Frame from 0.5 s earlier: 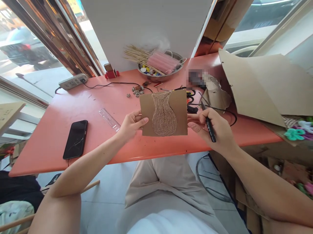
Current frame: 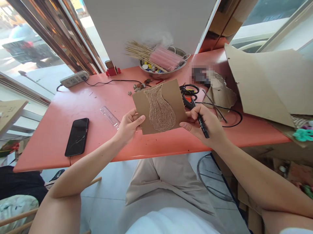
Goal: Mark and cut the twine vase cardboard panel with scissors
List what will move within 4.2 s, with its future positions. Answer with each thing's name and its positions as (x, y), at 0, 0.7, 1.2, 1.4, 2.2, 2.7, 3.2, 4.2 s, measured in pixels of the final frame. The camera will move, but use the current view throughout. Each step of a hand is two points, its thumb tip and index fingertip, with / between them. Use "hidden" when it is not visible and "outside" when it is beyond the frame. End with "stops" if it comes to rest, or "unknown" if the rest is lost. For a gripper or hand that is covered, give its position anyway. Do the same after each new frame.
black marker pen: (200, 118) (187, 108) (167, 109) (170, 112) (159, 112) stops
cardboard panel with twine vase: (159, 107) (154, 123) (134, 115) (120, 101) (128, 97) stops
black-handled scissors: (189, 90) (189, 90) (189, 90) (189, 90) (183, 88) (197, 73) (171, 118) (173, 120)
black hot glue gun: (187, 103) (187, 103) (187, 103) (187, 103) (187, 103) (187, 103) (187, 103) (307, 12)
yellow and black screwdriver: (178, 90) (178, 90) (178, 90) (178, 90) (178, 90) (192, 81) stops
left hand: (151, 116)/(147, 111) (128, 124)/(122, 121) (135, 117)/(129, 112) (118, 102)/(113, 97) (125, 98)/(122, 93) (123, 98)/(119, 93) (119, 98)/(115, 91) (119, 99)/(116, 90)
right hand: (177, 122)/(195, 120) (170, 107)/(187, 108) (158, 115)/(164, 113) (169, 119)/(161, 118) (189, 92)/(189, 89) (205, 72)/(206, 75) (180, 121)/(182, 126) (306, 40)/(282, 69)

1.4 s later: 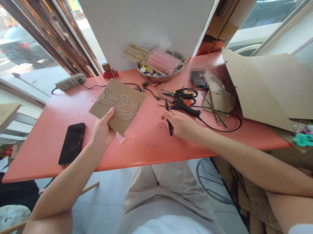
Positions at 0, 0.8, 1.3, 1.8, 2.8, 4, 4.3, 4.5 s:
black marker pen: (169, 118) (157, 118) stops
cardboard panel with twine vase: (117, 106) (125, 102) (124, 102) (122, 101) (123, 102) (120, 101) (114, 97) (114, 97)
black-handled scissors: (182, 94) (182, 92) (196, 77) (170, 123) stops
black hot glue gun: (184, 107) (184, 107) (184, 107) (184, 107) outside (189, 96) stops
yellow and black screwdriver: (176, 94) (176, 94) (191, 85) stops
left hand: (115, 106)/(110, 101) (123, 102)/(119, 97) (120, 102)/(116, 97) (116, 103)/(112, 95) (116, 103)/(113, 94) (116, 102)/(112, 96) (107, 98)/(104, 94) (107, 97)/(105, 94)
right hand: (167, 124)/(159, 123) (187, 95)/(188, 92) (203, 76)/(204, 79) (179, 125)/(181, 130) (312, 49)/(283, 76) (197, 83)/(196, 82) (177, 92)/(176, 95) (171, 116)/(175, 120)

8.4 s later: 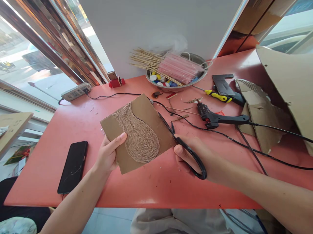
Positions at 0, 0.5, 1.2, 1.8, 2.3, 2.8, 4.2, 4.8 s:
cardboard panel with twine vase: (138, 134) (140, 136) (143, 139) (142, 138) (141, 136) (137, 132) (142, 130) (152, 142)
black-handled scissors: (183, 146) (183, 145) (186, 145) (185, 147) (186, 141) (187, 139) (191, 115) (205, 108)
left hand: (131, 132)/(129, 119) (134, 134)/(130, 118) (135, 135)/(133, 120) (130, 135)/(131, 123) (129, 133)/(129, 120) (129, 130)/(126, 118) (124, 122)/(130, 131) (138, 143)/(142, 150)
right hand: (161, 145)/(182, 155) (171, 143)/(183, 155) (171, 139)/(180, 154) (170, 142)/(179, 157) (184, 132)/(174, 150) (175, 136)/(180, 148) (164, 133)/(185, 127) (170, 124)/(192, 120)

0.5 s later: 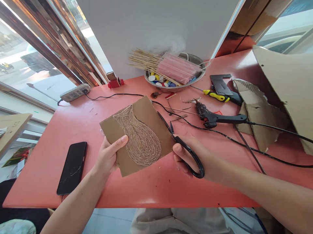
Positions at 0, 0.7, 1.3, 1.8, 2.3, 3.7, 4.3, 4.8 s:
cardboard panel with twine vase: (138, 136) (142, 138) (141, 138) (139, 136) (136, 132) (141, 130) (151, 141) (150, 140)
black-handled scissors: (181, 144) (184, 144) (183, 146) (185, 140) (185, 138) (189, 115) (202, 108) (199, 109)
left hand: (133, 134)/(129, 118) (134, 135)/(132, 120) (129, 135)/(130, 123) (128, 133)/(128, 121) (128, 130)/(125, 118) (123, 122)/(130, 131) (137, 143)/(141, 150) (136, 143)/(136, 146)
right hand: (169, 142)/(181, 155) (169, 138)/(178, 154) (169, 142)/(177, 156) (182, 131)/(173, 150) (173, 135)/(179, 147) (163, 133)/(183, 127) (168, 124)/(190, 120) (170, 122)/(188, 118)

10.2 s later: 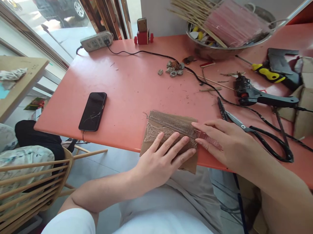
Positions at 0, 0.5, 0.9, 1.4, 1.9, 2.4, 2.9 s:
clear plastic ruler: (185, 130) (181, 125) stops
left hand: (171, 157)/(193, 148) (189, 178)/(188, 150) (173, 153)/(168, 127) (171, 150)/(167, 127) (170, 150)/(167, 127) (168, 148)/(169, 126) (167, 150)/(169, 126)
right hand: (198, 132)/(185, 123) (196, 128)/(181, 120) (196, 128)/(182, 119) (197, 128)/(181, 118) (196, 128)/(180, 118) (202, 127)/(195, 121) (203, 128)/(193, 120)

